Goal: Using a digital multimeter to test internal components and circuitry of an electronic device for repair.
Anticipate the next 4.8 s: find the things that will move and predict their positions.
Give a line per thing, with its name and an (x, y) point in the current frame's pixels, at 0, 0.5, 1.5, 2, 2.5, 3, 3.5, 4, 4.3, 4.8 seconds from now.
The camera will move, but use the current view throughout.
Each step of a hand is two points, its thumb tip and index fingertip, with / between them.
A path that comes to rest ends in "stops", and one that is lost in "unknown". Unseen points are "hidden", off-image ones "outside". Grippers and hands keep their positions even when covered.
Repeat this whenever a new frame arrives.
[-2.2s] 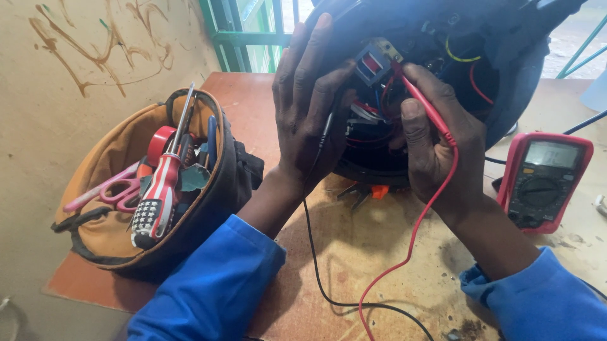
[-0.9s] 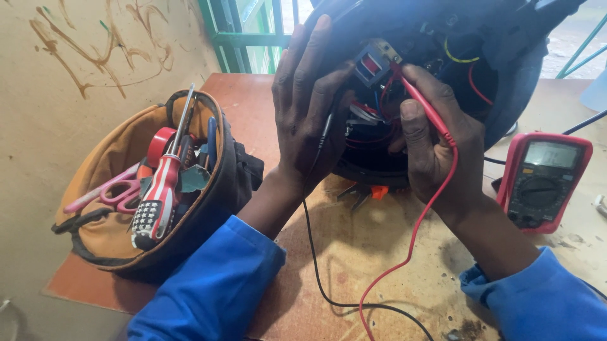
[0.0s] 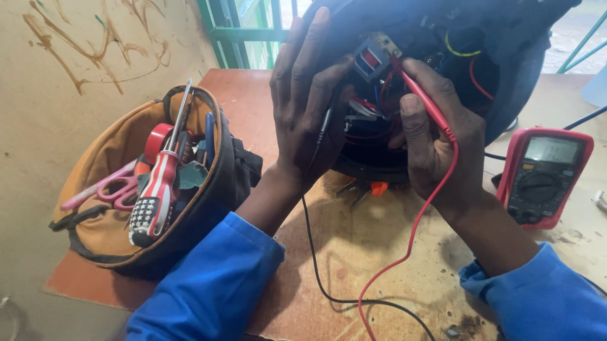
red multimeter probe: (426, 100) (427, 101) (427, 100) (426, 101) (427, 100) (426, 101) (439, 128) (383, 144) (387, 155) (389, 160)
right hand: (411, 100)/(404, 64) (411, 100)/(404, 64) (411, 100)/(404, 65) (410, 101)/(404, 64) (411, 99)/(404, 65) (410, 99)/(404, 63) (426, 120)/(409, 96) (367, 140)/(363, 134) (375, 148)/(380, 155) (375, 156)/(377, 149)

